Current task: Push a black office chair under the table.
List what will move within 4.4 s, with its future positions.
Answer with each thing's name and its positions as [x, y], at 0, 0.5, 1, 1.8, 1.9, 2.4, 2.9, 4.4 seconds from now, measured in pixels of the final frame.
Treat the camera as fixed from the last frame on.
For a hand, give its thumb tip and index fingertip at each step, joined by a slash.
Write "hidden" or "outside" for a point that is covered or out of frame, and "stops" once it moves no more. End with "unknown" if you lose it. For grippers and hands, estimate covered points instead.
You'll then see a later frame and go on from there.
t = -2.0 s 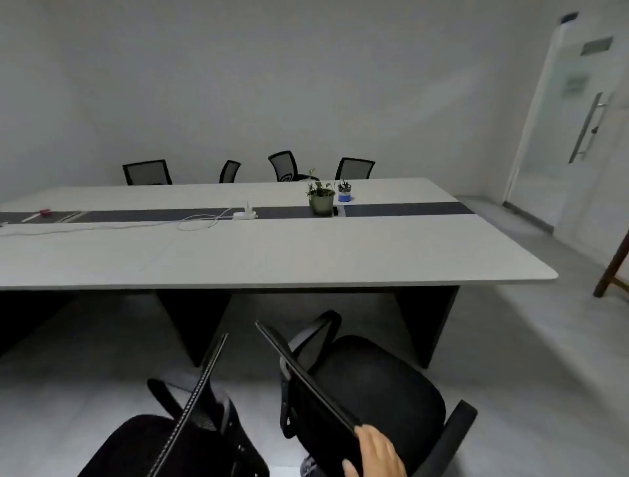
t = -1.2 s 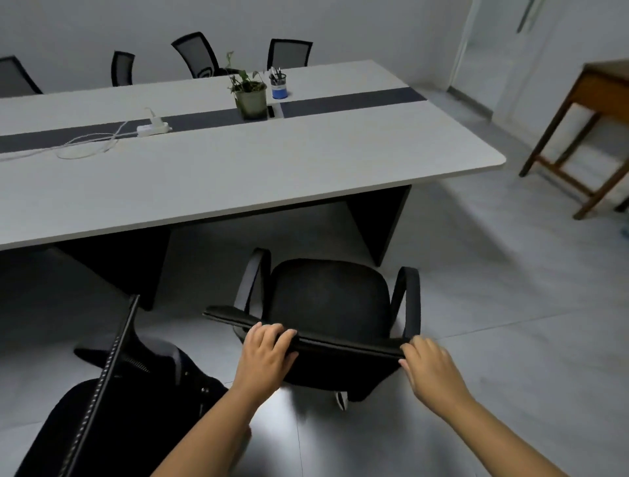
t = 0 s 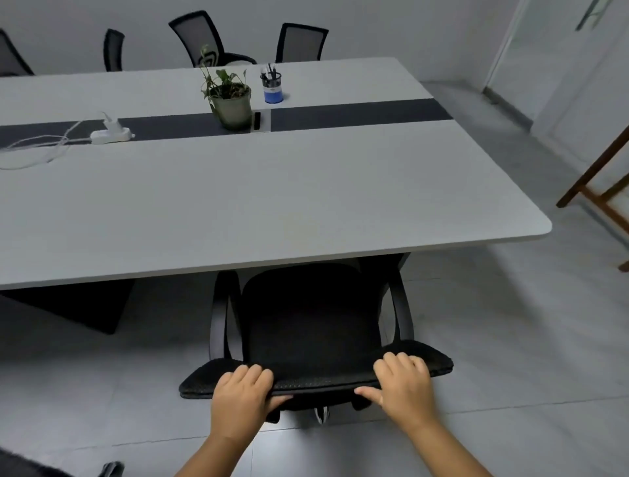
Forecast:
black mesh-back office chair: [313, 344] [319, 320] [324, 295] [288, 301] stops
black mesh-back office chair: [25, 466] [25, 466] [25, 466] [25, 466] [25, 466] [25, 466] [25, 466] outside
left hand: [291, 377]/[261, 384] [320, 320]/[294, 329] [303, 259]/[283, 267] [290, 278]/[285, 277] [296, 335]/[297, 324] outside outside unknown
right hand: [354, 378]/[385, 378] [377, 317]/[398, 326] [354, 259]/[374, 273] [333, 267]/[328, 265] [321, 302]/[312, 299] outside outside unknown

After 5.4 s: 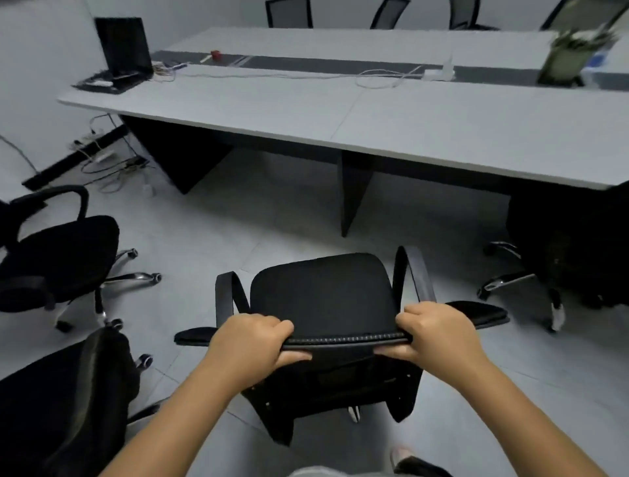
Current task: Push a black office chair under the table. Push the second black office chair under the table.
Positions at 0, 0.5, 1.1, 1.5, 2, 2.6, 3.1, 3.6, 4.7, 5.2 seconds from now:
black mesh-back office chair: [329, 329] [357, 339] [382, 293] [409, 261] [424, 221] [397, 187] [406, 180] [411, 179] hidden hidden
left hand: [313, 337]/[271, 345] [288, 328]/[259, 303] [349, 254]/[319, 250] [386, 227]/[358, 225] [435, 155]/[401, 167] [396, 107]/[374, 122] [410, 107]/[392, 109] [409, 103]/[388, 117] [250, 440]/[231, 440] outside
right hand: [371, 346]/[414, 347] [337, 365]/[378, 392] [389, 272]/[424, 300] [428, 226]/[459, 247] [465, 172]/[495, 181] [422, 116]/[442, 133] [437, 110]/[461, 124] [436, 112]/[454, 127] [264, 373]/[255, 364] outside

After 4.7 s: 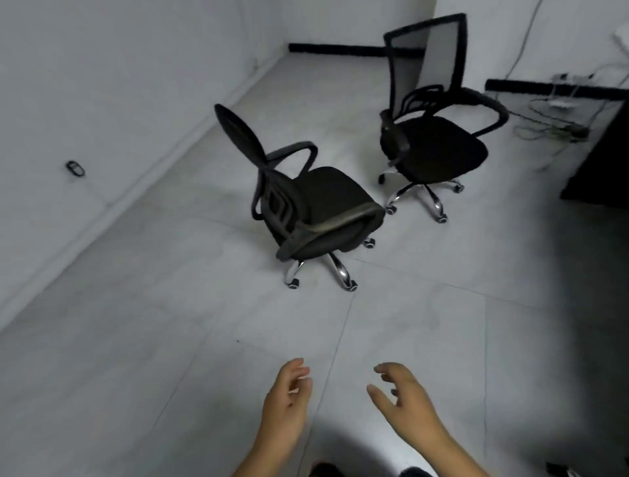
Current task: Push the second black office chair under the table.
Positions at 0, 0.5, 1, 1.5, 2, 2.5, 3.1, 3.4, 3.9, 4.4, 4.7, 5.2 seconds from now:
black mesh-back office chair: [310, 207] [310, 207] [310, 207] [310, 207] [310, 207] [310, 207] [299, 207] [294, 211] [300, 214] [327, 230] [350, 245] [390, 260]
left hand: [307, 380]/[305, 363] [161, 339]/[155, 327] [107, 238]/[99, 224] [113, 140]/[116, 137] [181, 120]/[185, 115] [210, 102]/[227, 107] [217, 98]/[225, 114] [219, 101]/[230, 111] [229, 108]/[241, 113] [265, 116]/[277, 120] [290, 130]/[301, 133] [343, 134]/[349, 138]
right hand: [362, 384]/[370, 371] [203, 306]/[208, 284] [151, 202]/[154, 187] [159, 149]/[161, 141] [193, 124]/[201, 121] [212, 117]/[232, 134] [208, 125]/[215, 142] [208, 125]/[211, 144] [219, 121]/[220, 145] [253, 131]/[247, 152] [281, 143]/[275, 165] [335, 158]/[331, 185]

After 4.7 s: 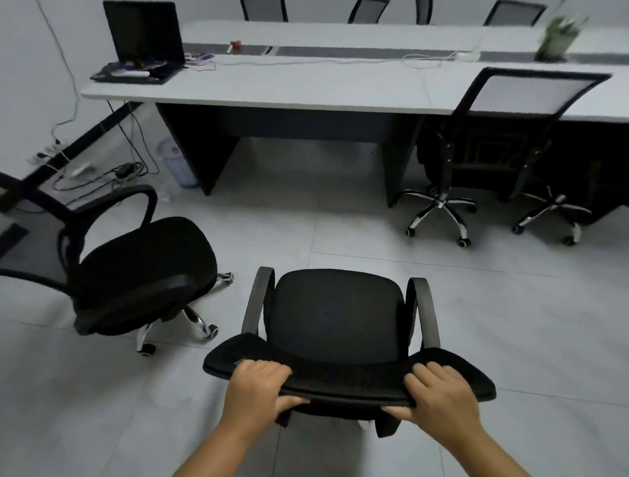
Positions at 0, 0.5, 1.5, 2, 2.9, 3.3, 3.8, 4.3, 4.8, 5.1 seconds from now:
black mesh-back office chair: [339, 342] [350, 289] [353, 207] [357, 175] [360, 164] [359, 158] [358, 152] [363, 147] [365, 140] [318, 146]
left hand: [310, 395]/[287, 383] [330, 284]/[302, 292] [355, 167]/[335, 183] [353, 132]/[335, 141] [352, 122]/[340, 125] [362, 115]/[350, 122] [342, 120]/[334, 109] [347, 110]/[338, 102] [343, 89]/[341, 96] [322, 130]/[320, 126]
right hand: [378, 387]/[419, 391] [395, 283]/[426, 290] [399, 163]/[416, 175] [389, 125]/[406, 135] [388, 118]/[404, 124] [397, 108]/[412, 117] [381, 94]/[396, 105] [381, 90]/[397, 100] [375, 79]/[378, 94] [335, 98]/[329, 101]

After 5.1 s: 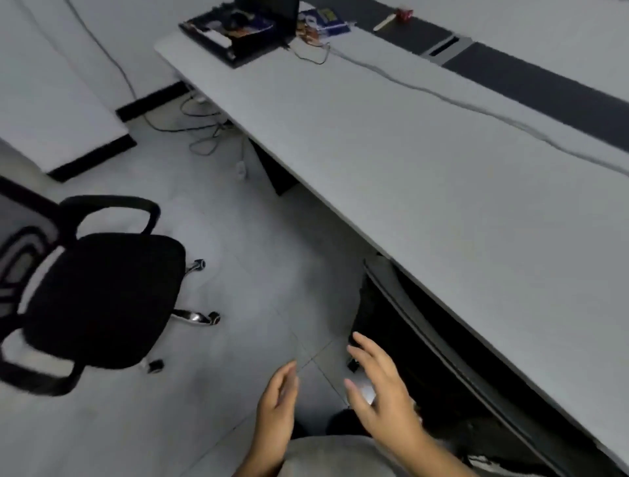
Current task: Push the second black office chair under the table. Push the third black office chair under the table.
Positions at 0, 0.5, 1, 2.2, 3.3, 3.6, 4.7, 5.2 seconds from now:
black mesh-back office chair: [88, 290] [88, 290] [88, 290] [88, 290] [88, 290] [85, 297] [146, 290] [179, 295]
left hand: [298, 373]/[303, 361] outside outside outside outside outside outside outside
right hand: [342, 372]/[340, 346] outside outside outside outside outside outside outside

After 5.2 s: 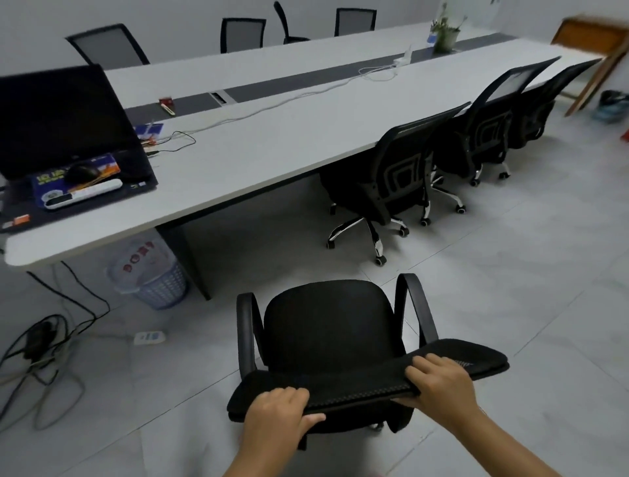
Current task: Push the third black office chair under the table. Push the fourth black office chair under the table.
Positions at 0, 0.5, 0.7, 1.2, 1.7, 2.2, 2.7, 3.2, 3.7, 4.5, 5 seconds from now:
black mesh-back office chair: [334, 354] [319, 321] [309, 306] [288, 283] [275, 262] [279, 261] [280, 261] [274, 247] [274, 247] hidden hidden
left hand: [326, 417]/[303, 418] [356, 325]/[332, 343] [326, 284]/[303, 311] [261, 245]/[242, 259] [233, 192]/[221, 212] [238, 181]/[223, 191] [234, 173]/[228, 199] [200, 204]/[197, 199] [63, 388]/[55, 397] outside outside
right hand: [383, 385]/[413, 385] [396, 309]/[409, 288] [368, 279]/[383, 271] [327, 223]/[346, 232] [295, 182]/[308, 183] [286, 163]/[301, 164] [286, 169]/[300, 171] [217, 187]/[215, 193] [106, 318]/[95, 313] outside outside

